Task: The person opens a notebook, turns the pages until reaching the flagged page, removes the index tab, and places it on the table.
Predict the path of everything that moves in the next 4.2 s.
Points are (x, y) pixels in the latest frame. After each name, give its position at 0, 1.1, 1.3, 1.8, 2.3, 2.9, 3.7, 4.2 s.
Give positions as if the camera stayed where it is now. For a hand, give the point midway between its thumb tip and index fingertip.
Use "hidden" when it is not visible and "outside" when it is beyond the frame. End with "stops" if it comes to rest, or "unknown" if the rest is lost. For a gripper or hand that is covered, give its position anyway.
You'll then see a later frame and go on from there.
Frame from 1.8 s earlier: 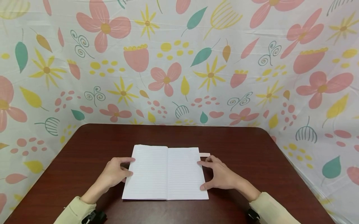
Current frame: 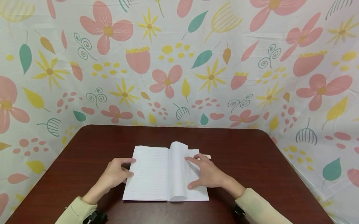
white lined notebook page: (178, 169) (170, 168) (168, 168) (166, 168) (164, 168) (160, 169) (159, 169) (149, 171)
right hand: (192, 173) (181, 168) (179, 167) (177, 164) (174, 164) (170, 163) (166, 155) (161, 164)

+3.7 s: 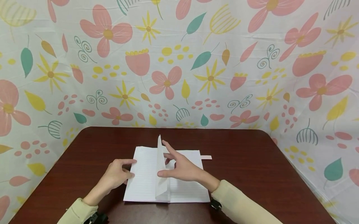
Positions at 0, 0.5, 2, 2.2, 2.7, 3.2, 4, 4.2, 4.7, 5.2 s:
white lined notebook page: (159, 170) (149, 173) stops
white lined notebook page: (187, 175) (187, 175) (187, 175) (187, 175) (187, 175) (187, 175) (185, 175) (185, 174) (182, 171) (177, 169)
right hand: (166, 156) (161, 165) (176, 169) (187, 170) (203, 174) (205, 176) (205, 177) (204, 177) (199, 176) (192, 174)

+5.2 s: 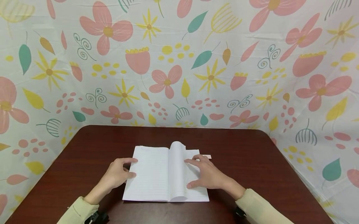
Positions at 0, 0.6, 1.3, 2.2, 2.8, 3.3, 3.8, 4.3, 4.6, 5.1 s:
white lined notebook page: (178, 169) (173, 167) (170, 168) (167, 167) (162, 169) (157, 170) (154, 172) (150, 173) stops
right hand: (192, 174) (185, 169) (180, 168) (178, 165) (172, 166) (165, 166) (161, 165) (159, 168) stops

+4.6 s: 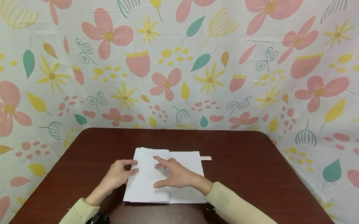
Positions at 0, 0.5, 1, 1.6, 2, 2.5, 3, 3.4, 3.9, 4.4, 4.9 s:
white lined notebook page: (187, 176) (187, 176) (187, 176) (187, 176) (187, 176) (187, 176) (187, 176) (187, 176) (186, 176) (183, 174) (180, 172)
right hand: (159, 170) (161, 172) (178, 171) (199, 173) (206, 175) (207, 177) (206, 178) (206, 179) (204, 179) (201, 179) (196, 176)

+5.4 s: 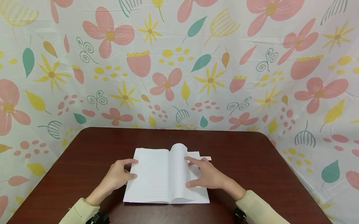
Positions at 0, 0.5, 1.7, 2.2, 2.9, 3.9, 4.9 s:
white lined notebook page: (178, 171) (176, 170) (167, 170) (164, 171) (157, 172) (152, 173) (151, 175)
right hand: (191, 171) (185, 167) (177, 168) (174, 170) (167, 172) (161, 172) (164, 175)

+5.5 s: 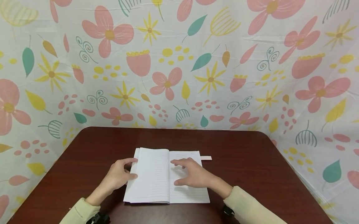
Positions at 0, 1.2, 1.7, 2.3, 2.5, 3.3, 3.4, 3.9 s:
white lined notebook page: (187, 176) (187, 176) (186, 175) (182, 173) (182, 173) (176, 169) (173, 169) (166, 170)
right hand: (178, 173) (205, 179) (203, 179) (196, 175) (194, 172) (187, 163) (185, 162) (177, 163)

